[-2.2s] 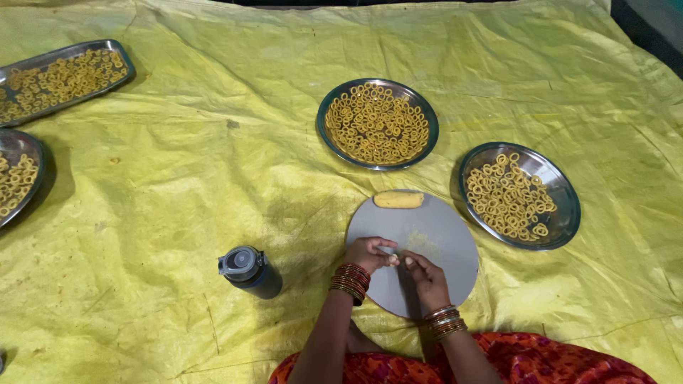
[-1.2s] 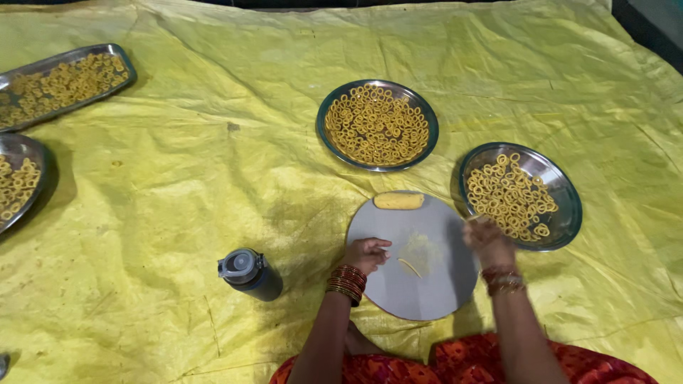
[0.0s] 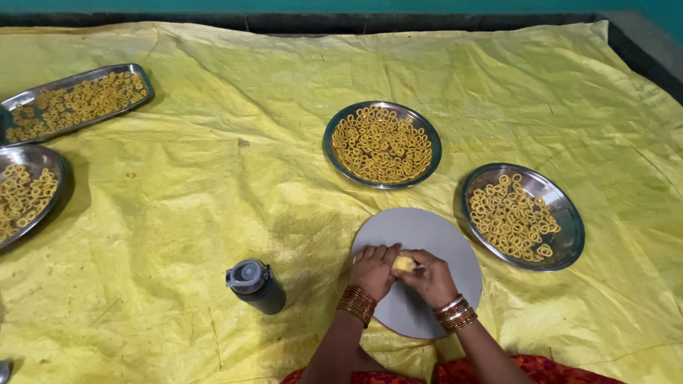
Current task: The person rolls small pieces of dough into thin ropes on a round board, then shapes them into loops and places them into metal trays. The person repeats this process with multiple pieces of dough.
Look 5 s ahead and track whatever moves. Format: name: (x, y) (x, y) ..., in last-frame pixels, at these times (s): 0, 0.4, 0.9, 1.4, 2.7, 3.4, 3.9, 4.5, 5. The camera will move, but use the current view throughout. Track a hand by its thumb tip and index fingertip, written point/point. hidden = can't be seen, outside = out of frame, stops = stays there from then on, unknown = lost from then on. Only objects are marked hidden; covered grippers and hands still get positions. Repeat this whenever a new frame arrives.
thick yellow dough log: (402, 263) (399, 264) (387, 254) (364, 254) (367, 254) (364, 257) (362, 263) (402, 215) (401, 217)
yellow dough rope: hidden hidden (406, 268) hidden (413, 297) hidden hidden (417, 292) hidden
left hand: (395, 277)/(398, 245) (401, 273)/(406, 247) (399, 253)/(389, 229) (358, 231)/(360, 231) (365, 236)/(365, 241) (356, 231)/(361, 236) (355, 237)/(356, 237) (386, 257)/(371, 247) (369, 283)/(356, 271)
right hand: (397, 274)/(400, 252) (413, 266)/(410, 259) (415, 266)/(411, 257) (414, 294)/(422, 267) (387, 331)/(421, 296) (381, 234)/(410, 207) (386, 309)/(396, 280) (399, 242)/(410, 205) (381, 324)/(406, 287)

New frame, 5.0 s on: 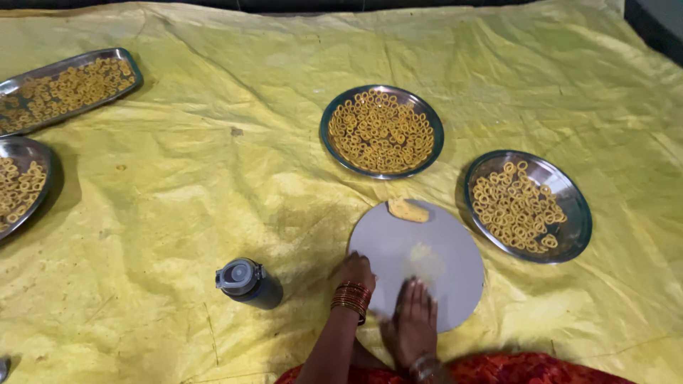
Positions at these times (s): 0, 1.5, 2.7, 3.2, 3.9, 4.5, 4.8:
yellow dough rope: hidden hidden hidden (417, 247) (421, 271) (425, 294) (430, 291)
left hand: (374, 279)/(361, 266) (361, 274)/(358, 264) (371, 277)/(361, 262) (373, 281)/(361, 259) (374, 282)/(363, 259) (364, 277)/(363, 256) (363, 277)/(362, 259)
right hand: (387, 320)/(413, 282) (376, 333)/(402, 293) (395, 252)/(426, 230) (412, 226)/(448, 205) (413, 249)/(444, 225) (395, 326)/(423, 281) (378, 298)/(405, 259)

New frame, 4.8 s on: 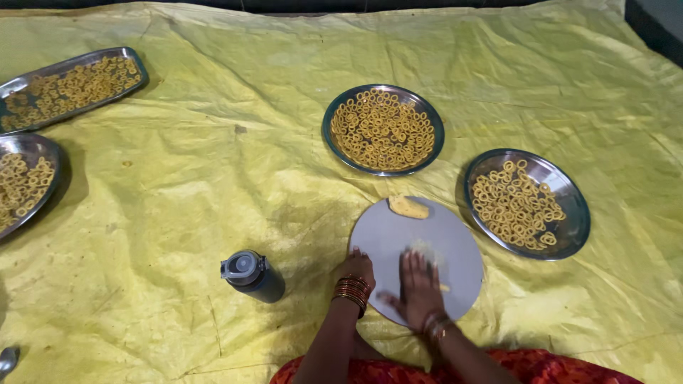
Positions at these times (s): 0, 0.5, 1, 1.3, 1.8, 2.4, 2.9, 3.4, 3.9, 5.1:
yellow dough rope: (429, 285) (425, 284) (429, 263) (426, 290) (417, 262) (417, 301) (419, 257) (419, 273) (419, 260) (421, 285)
right hand: (379, 291)/(405, 253) (377, 300)/(395, 255) (381, 242)/(408, 211) (376, 311)/(392, 272) (385, 241)/(412, 213) (386, 332)/(412, 288) (402, 239)/(429, 212) (404, 274)/(428, 241) (406, 251)/(434, 219) (381, 328)/(385, 277)

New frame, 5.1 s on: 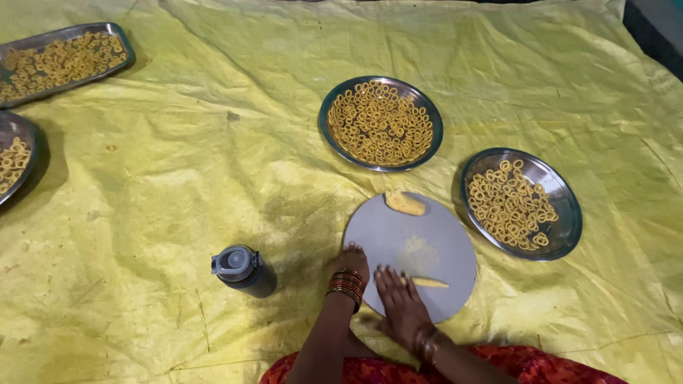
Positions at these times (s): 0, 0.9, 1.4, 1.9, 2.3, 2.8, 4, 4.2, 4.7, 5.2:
yellow dough rope: (415, 281) (408, 276) (408, 292) (411, 255) (409, 288) (413, 251) (413, 285) (413, 265) (412, 287) (410, 281)
left hand: (360, 257)/(358, 241) (360, 263)/(354, 231) (355, 260)/(351, 237) (353, 263)/(352, 235) (353, 261)/(351, 237) (355, 264)/(354, 243) (357, 260)/(356, 241) (356, 260)/(354, 240) (360, 262)/(364, 251) (400, 285)/(398, 277)
right hand: (374, 322)/(379, 272) (375, 285)/(400, 245) (381, 331)/(402, 279) (393, 231)/(425, 208) (389, 316)/(420, 278) (396, 237)/(428, 211) (390, 309)/(415, 270) (387, 264)/(413, 231) (391, 325)/(404, 277) (399, 288)/(398, 278)

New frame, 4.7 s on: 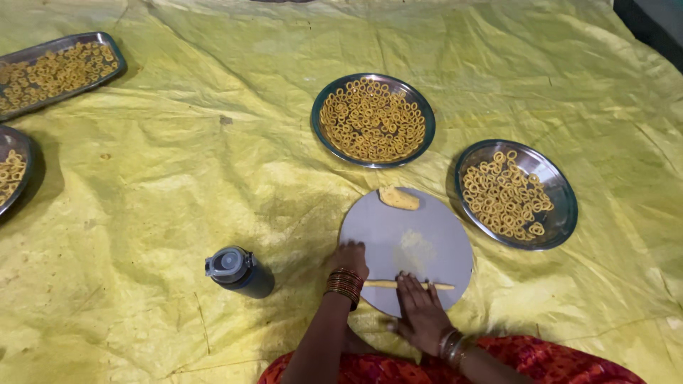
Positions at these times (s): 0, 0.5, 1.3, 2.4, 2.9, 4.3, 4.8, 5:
yellow dough rope: (409, 285) (406, 279) (424, 261) (421, 276) (415, 286) (408, 281) (414, 265) (408, 285)
yellow dough rope: hidden hidden (366, 270) (401, 216) stops
left hand: (357, 262)/(361, 251) (397, 283)/(395, 276) (372, 249)/(372, 236) (361, 270)/(356, 246) (364, 273)/(354, 247) (357, 260)/(356, 245) stops
right hand: (388, 324)/(400, 275) (395, 286)/(394, 276) (426, 263)/(416, 259) (390, 288)/(417, 254) (374, 312)/(402, 276) (378, 306)/(410, 273) (387, 277)/(417, 242) (380, 322)/(405, 279)

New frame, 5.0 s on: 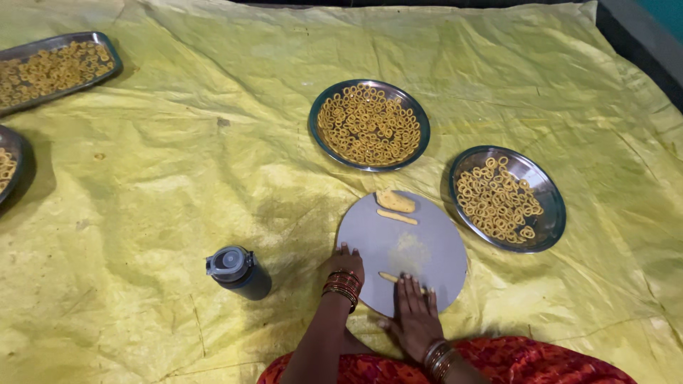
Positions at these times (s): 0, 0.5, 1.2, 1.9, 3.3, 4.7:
short yellow dough rope: hidden hidden hidden hidden (379, 285) (401, 217)
left hand: (355, 262)/(353, 247) (353, 260)/(352, 247) (352, 260)/(352, 248) (353, 260)/(352, 246) (386, 280)/(386, 281) (361, 266)/(356, 257)
right hand: (377, 319)/(401, 277) (366, 274)/(389, 237) (357, 312)/(374, 268) (362, 305)/(392, 266) (399, 286)/(396, 278) (383, 294)/(401, 257)

